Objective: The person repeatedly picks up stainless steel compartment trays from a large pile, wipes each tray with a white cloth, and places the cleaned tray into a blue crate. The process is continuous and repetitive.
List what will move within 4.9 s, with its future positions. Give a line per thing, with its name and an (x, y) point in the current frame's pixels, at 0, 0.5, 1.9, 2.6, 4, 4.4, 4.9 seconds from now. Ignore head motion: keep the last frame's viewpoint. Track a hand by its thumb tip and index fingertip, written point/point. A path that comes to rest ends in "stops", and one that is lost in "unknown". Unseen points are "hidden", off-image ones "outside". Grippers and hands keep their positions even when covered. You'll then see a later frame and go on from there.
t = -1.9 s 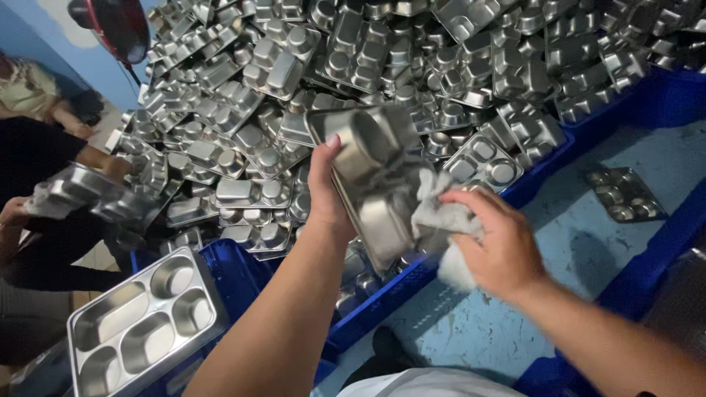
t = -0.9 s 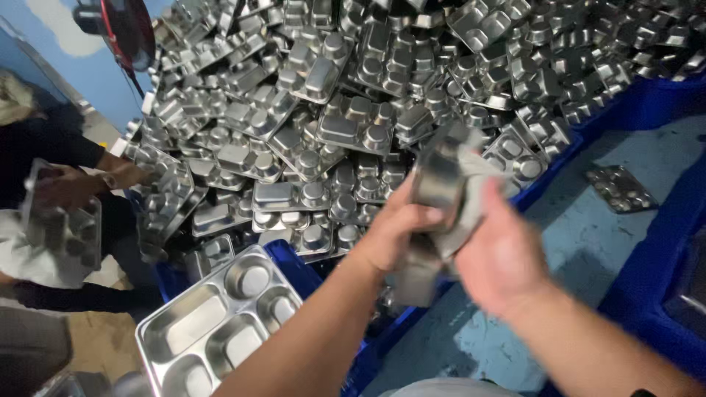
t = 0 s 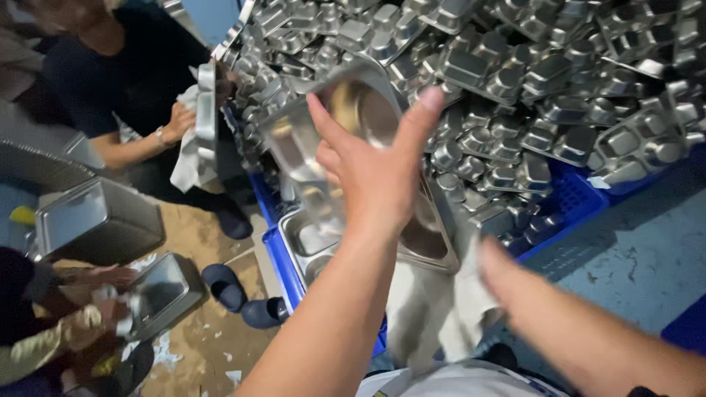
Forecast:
white cloth: (441, 303) (459, 242) (564, 268) (564, 251) (684, 268) outside outside
steel compartment tray: (359, 171) (350, 230) (386, 258) stops
steel compartment tray: hidden hidden (478, 252) (537, 249) (638, 245) outside outside
left hand: (423, 116)/(320, 114) (400, 260)/(371, 230) (476, 263)/(489, 260) (554, 248)/(547, 240) (681, 162)/(698, 184) outside outside
right hand: (464, 202)/(441, 210) (488, 210)/(477, 218) (584, 261)/(561, 253) (576, 240)/(551, 240) (634, 281)/(653, 291) (697, 303)/outside outside

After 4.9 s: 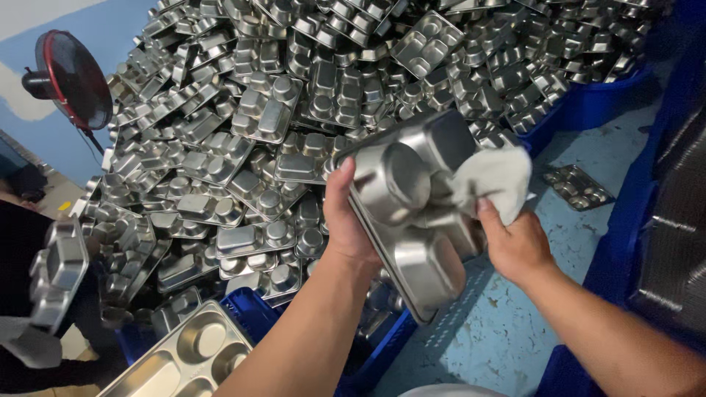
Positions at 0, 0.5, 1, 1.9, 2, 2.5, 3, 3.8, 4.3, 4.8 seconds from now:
white cloth: (489, 182) (546, 103) (542, 209) (541, 198) (556, 179) (567, 103) (405, 207) (357, 310) (324, 271) (391, 253)
steel compartment tray: (417, 210) (463, 212) (398, 183) (447, 170) (442, 180) (436, 187) (421, 202) (254, 293) (196, 351) (197, 368)
left hand: (339, 162)/(397, 152) (448, 206)/(471, 177) (281, 148)/(339, 128) (409, 183)/(372, 142) (363, 159)/(354, 156) (364, 176)/(389, 177) (371, 167)/(383, 157) (234, 330)/(207, 333) (216, 333)/(176, 345) (356, 236)/(372, 237)
right hand: (478, 205)/(472, 194) (540, 137)/(492, 136) (538, 131)/(509, 152) (529, 183)/(504, 182) (526, 190)/(513, 177) (535, 113)/(542, 91) (383, 234)/(380, 209) (320, 290)/(325, 287) (305, 248)/(310, 256) (399, 211)/(389, 220)

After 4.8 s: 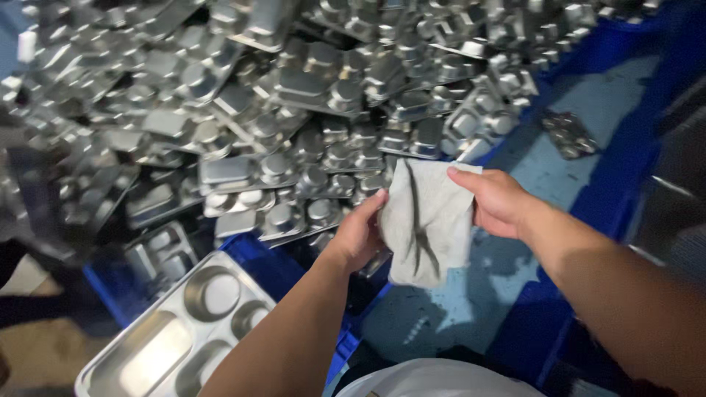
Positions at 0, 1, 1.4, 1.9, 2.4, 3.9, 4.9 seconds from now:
white cloth: (428, 221) (480, 169) (448, 150) (457, 138) (465, 136) (466, 160) (497, 54)
steel compartment tray: (318, 79) (318, 79) (318, 79) (318, 79) (313, 89) (466, 136) (528, 89)
left hand: (389, 197)/(400, 197) (477, 157)/(478, 158) (466, 153)/(466, 148) (341, 129)/(340, 134) (330, 136)/(330, 137) (376, 161)/(357, 159) (470, 55)/(491, 62)
right hand: (447, 173)/(427, 180) (484, 196)/(482, 167) (470, 147)/(455, 158) (471, 134)/(457, 140) (487, 129)/(472, 138) (457, 146)/(448, 149) (490, 87)/(506, 34)

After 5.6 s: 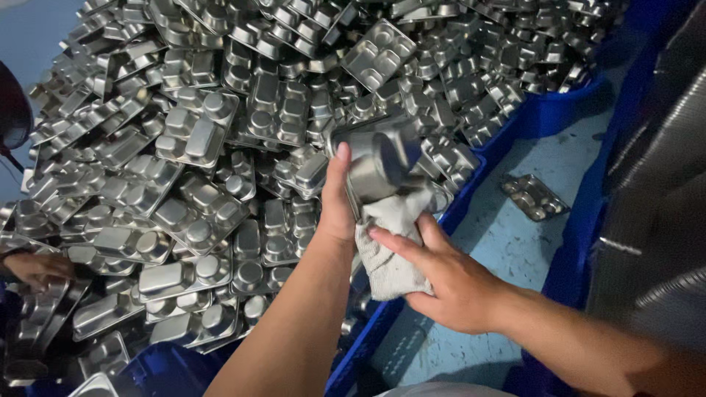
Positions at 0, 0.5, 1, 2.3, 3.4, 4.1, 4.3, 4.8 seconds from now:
white cloth: (394, 243) (442, 251) (373, 301) (436, 223) (358, 302) (364, 251) (327, 265) (264, 368)
steel compartment tray: (381, 182) (366, 216) (276, 233) (311, 282) (311, 194) (277, 214) (278, 216) (284, 218)
left hand: (347, 149)/(386, 155) (321, 176)/(365, 172) (209, 223)/(276, 197) (163, 339)/(262, 254) (228, 256)/(184, 203) (207, 242)/(255, 221) (185, 234)/(236, 214) (210, 225)/(240, 214)
right hand: (408, 286)/(388, 217) (440, 286)/(431, 237) (358, 280)/(381, 237) (416, 147)/(413, 146) (370, 221)/(369, 219) (299, 227)/(339, 206) (284, 267)/(302, 224) (254, 314)/(261, 274)

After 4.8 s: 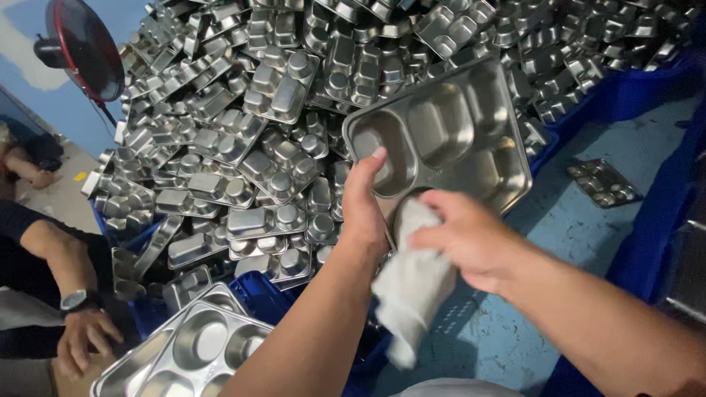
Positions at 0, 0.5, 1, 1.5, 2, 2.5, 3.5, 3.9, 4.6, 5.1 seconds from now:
white cloth: (414, 281) (511, 178) (453, 215) (466, 200) (590, 162) (557, 194) (488, 230) (519, 207) (335, 277) (410, 241)
steel compartment tray: (439, 154) (468, 195) (472, 221) (452, 228) (467, 194) (482, 175) (537, 186) (410, 193) (218, 315) (211, 328)
left hand: (378, 154)/(389, 151) (402, 186)/(425, 175) (418, 194)/(438, 183) (400, 174)/(436, 185) (349, 172)/(389, 183) (352, 165)/(380, 156) (440, 181)/(453, 174) (327, 224)/(344, 219) (175, 335)/(144, 328) (369, 226)/(377, 224)
right hand: (411, 233)/(404, 205) (490, 151)/(522, 121) (458, 151)/(444, 164) (434, 197)/(437, 176) (573, 139)/(556, 149) (591, 137)/(557, 141) (481, 184)/(466, 184) (479, 165)/(482, 164) (324, 242)/(318, 252) (419, 225)/(404, 222)

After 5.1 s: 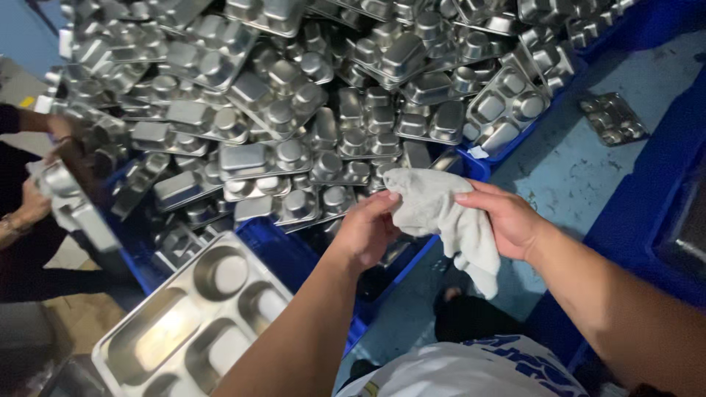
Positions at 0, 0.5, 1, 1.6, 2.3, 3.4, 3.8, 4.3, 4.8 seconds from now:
white cloth: (447, 215) (444, 175) (475, 176) (510, 175) (393, 121) (497, 189) (617, 114) (621, 166) (692, 103)
steel compartment tray: hidden hidden (426, 190) (433, 199) (388, 132) (505, 83) (542, 95) (628, 82) (582, 102)
left hand: (396, 195)/(405, 190) (482, 184)/(473, 190) (419, 189)/(396, 187) (423, 211)/(419, 208) (368, 100)/(370, 86) (471, 28)/(497, 36) (477, 28)/(506, 13) (561, 43)/(587, 20) (477, 57)/(526, 26)
right hand: (460, 197)/(439, 190) (477, 174)/(460, 193) (506, 159)/(491, 167) (538, 147)/(532, 159) (393, 152)/(384, 89) (499, 182)/(522, 115) (623, 146)/(626, 75) (624, 145)/(641, 66) (669, 111)/outside

